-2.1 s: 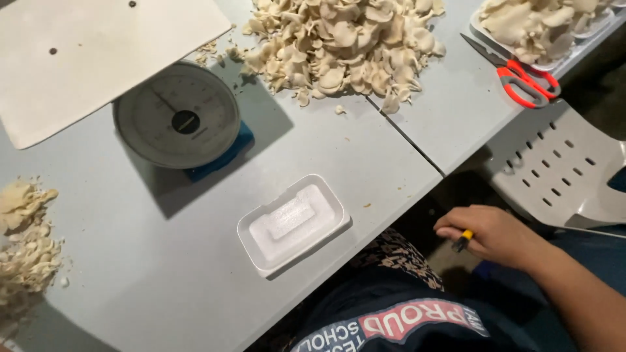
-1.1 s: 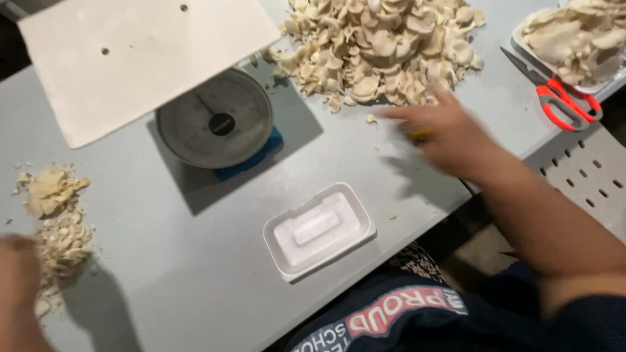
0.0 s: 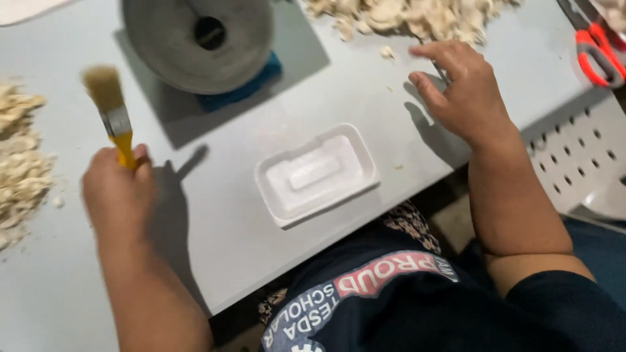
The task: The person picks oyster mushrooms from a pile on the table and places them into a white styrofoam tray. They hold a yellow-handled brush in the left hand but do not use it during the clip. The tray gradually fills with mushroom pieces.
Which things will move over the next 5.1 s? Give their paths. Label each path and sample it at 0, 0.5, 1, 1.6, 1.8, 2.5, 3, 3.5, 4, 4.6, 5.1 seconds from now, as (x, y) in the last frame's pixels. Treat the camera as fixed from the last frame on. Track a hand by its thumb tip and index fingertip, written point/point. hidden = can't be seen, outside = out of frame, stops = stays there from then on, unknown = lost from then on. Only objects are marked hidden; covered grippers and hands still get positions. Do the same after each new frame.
yellow-handled brush: (116, 122) (194, 139) (220, 116) (225, 128) (230, 133) (258, 144) (258, 144) (258, 144) (259, 144) (255, 143) (254, 148)
bunch of small mushroom bits: hidden hidden hidden hidden hidden (385, 3) (361, 22) (362, 28) (385, 45) (307, 184) (293, 177)
left hand: (136, 149)/(127, 171) (182, 181)/(176, 180) (205, 156)/(200, 157) (208, 162)/(206, 174) (208, 171)/(204, 182) (226, 177)/(224, 184) (225, 178)/(225, 185) (227, 177)/(226, 185) (228, 176)/(227, 183) (231, 172)/(229, 174) (227, 175)/(226, 179)
right hand: (414, 75)/(413, 51) (357, 145)/(365, 96) (360, 149)/(346, 122) (374, 21)/(370, 17) (339, 26)/(352, 22) (380, 3)/(376, 1) (363, 26)/(348, 19) (362, 35)/(362, 20) (391, 48)/(395, 45) (322, 177)/(312, 174) unknown

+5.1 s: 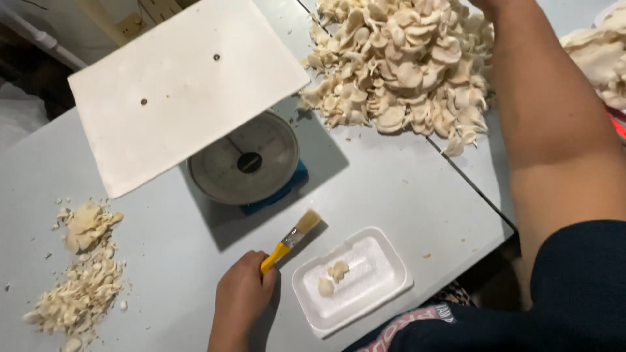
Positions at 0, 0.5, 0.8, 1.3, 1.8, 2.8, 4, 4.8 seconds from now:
large oyster mushroom cluster: hidden (386, 8) (379, 28) (377, 101) (363, 134) stops
ragged oyster mushroom piece: hidden hidden hidden hidden hidden (408, 102) (318, 298) (318, 298)
small mushroom fragment: hidden hidden hidden hidden (325, 199) (325, 199) (339, 259) (347, 273)

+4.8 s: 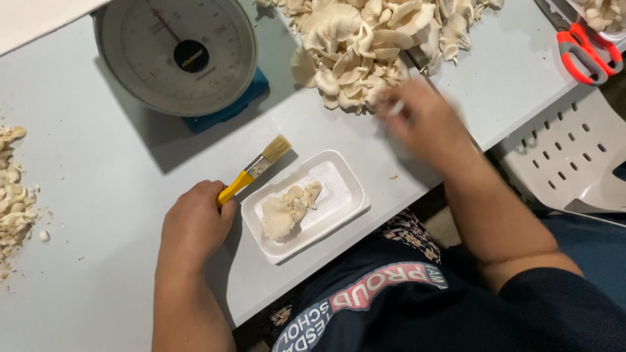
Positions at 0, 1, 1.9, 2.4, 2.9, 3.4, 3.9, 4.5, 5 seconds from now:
yellow-handled brush: (254, 170) (266, 164) (253, 164) (249, 164) (251, 165) (249, 166) (251, 164) (247, 167) (242, 166)
broad oyster mushroom cap: hidden (341, 91) (322, 203) stops
tiny stemmed mushroom: hidden hidden hidden hidden (361, 92) (316, 174) stops
pale oyster mushroom piece: hidden hidden hidden hidden hidden hidden outside outside (282, 156)
left hand: (225, 202)/(224, 198) (238, 194)/(235, 200) (225, 196)/(221, 204) (221, 197)/(220, 203) (222, 198)/(222, 199) (224, 199)/(222, 198) (226, 197)/(224, 201) (222, 200)/(219, 207) (211, 203)/(211, 210)
right hand: (379, 116)/(379, 104) (360, 109)/(359, 103) (343, 193)/(345, 194) (349, 181)/(349, 175) (365, 95)/(370, 88) (351, 145)/(352, 131) outside outside (299, 172)/(287, 168)

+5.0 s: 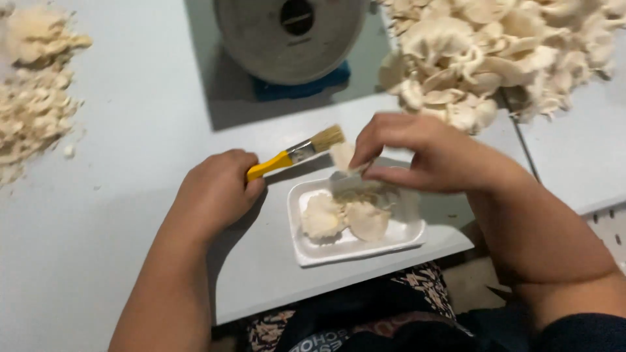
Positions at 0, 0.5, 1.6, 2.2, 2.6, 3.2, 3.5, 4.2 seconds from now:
yellow-handled brush: (296, 154) (292, 152) (301, 139) (271, 135) (251, 118) (259, 139) (257, 119) (307, 145)
pale oyster mushroom piece: (344, 157) (313, 249) (314, 237) (318, 249) stops
left hand: (252, 180)/(248, 188) (244, 180)/(240, 185) (285, 178)/(281, 188) (237, 170)/(224, 183) (229, 151)/(218, 169) (235, 164)/(221, 187) (237, 152)/(223, 172) (273, 174)/(265, 176)
right hand: (370, 177)/(359, 168) (355, 259)/(328, 259) (324, 236)/(327, 239) outside outside outside (495, 13)/outside (378, 105)/(371, 105)

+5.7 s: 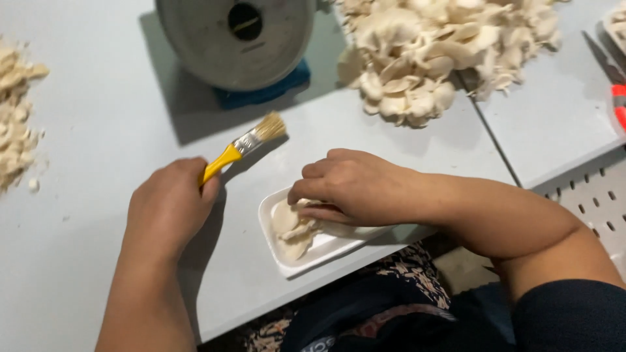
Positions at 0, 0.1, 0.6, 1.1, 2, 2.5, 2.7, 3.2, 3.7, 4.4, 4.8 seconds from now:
yellow-handled brush: (243, 147) (246, 150) (241, 146) (279, 147) (263, 144) (264, 149) (263, 146) (265, 148) (262, 152) (263, 157) (258, 148)
broad oyster mushroom cap: (340, 215) (340, 215) (340, 215) (340, 215) (340, 215) (340, 215) (340, 215) (332, 216) (324, 217) (327, 211) (327, 211)
thin-stemmed oyster mushroom: hidden hidden (418, 54) (382, 76) (353, 165) (344, 186) (337, 182) stops
left hand: (209, 180)/(200, 196) (212, 182)/(202, 197) (215, 176)/(202, 200) (256, 175)/(245, 187) (236, 175)/(224, 189) (238, 176)/(221, 196) (236, 174)/(219, 194) (237, 177)/(224, 192) (237, 181)/(226, 192) (235, 182)/(221, 201) (235, 176)/(220, 196)
right hand: (301, 212)/(297, 203) (333, 172)/(313, 163) (416, 43)/(433, 56) (397, 61)/(380, 36) (373, 158)/(363, 154) (376, 208)/(373, 195) (358, 216)/(350, 204) (326, 219)/(334, 208) (316, 209)/(326, 202) (458, 30)/(459, 15) (423, 78)/(427, 76)

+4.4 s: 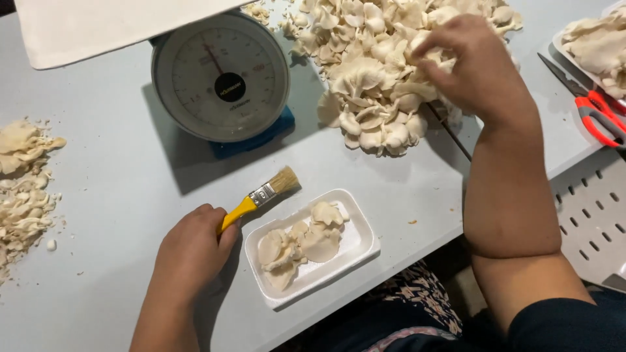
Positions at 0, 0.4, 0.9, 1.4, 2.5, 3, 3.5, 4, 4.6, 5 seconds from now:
yellow-handled brush: (258, 198) (252, 190) (256, 187) (263, 182) (245, 176) (250, 183) (253, 184) (248, 186) (239, 194) (239, 194)
long-stemmed oyster mushroom: hidden (386, 113) (367, 85) (309, 147) (285, 272) (288, 258) (281, 278) (290, 272) stops
left hand: (233, 224)/(221, 243) (232, 218)/(220, 238) (235, 216)/(223, 235) (239, 215)/(230, 219) (217, 212)/(215, 222) (222, 217)/(219, 226) (226, 217)/(221, 227) (226, 216)/(214, 235) (226, 218)/(214, 245) (228, 219)/(214, 247)
right hand: (416, 71)/(414, 59) (393, 113)/(397, 110) (378, 91)/(361, 57) (313, 150)/(304, 139) (290, 287)/(286, 287) (298, 293)/(300, 271) (279, 288)/(259, 273) (342, 115)/(339, 99) (377, 96)/(381, 61) (365, 67)/(366, 57)

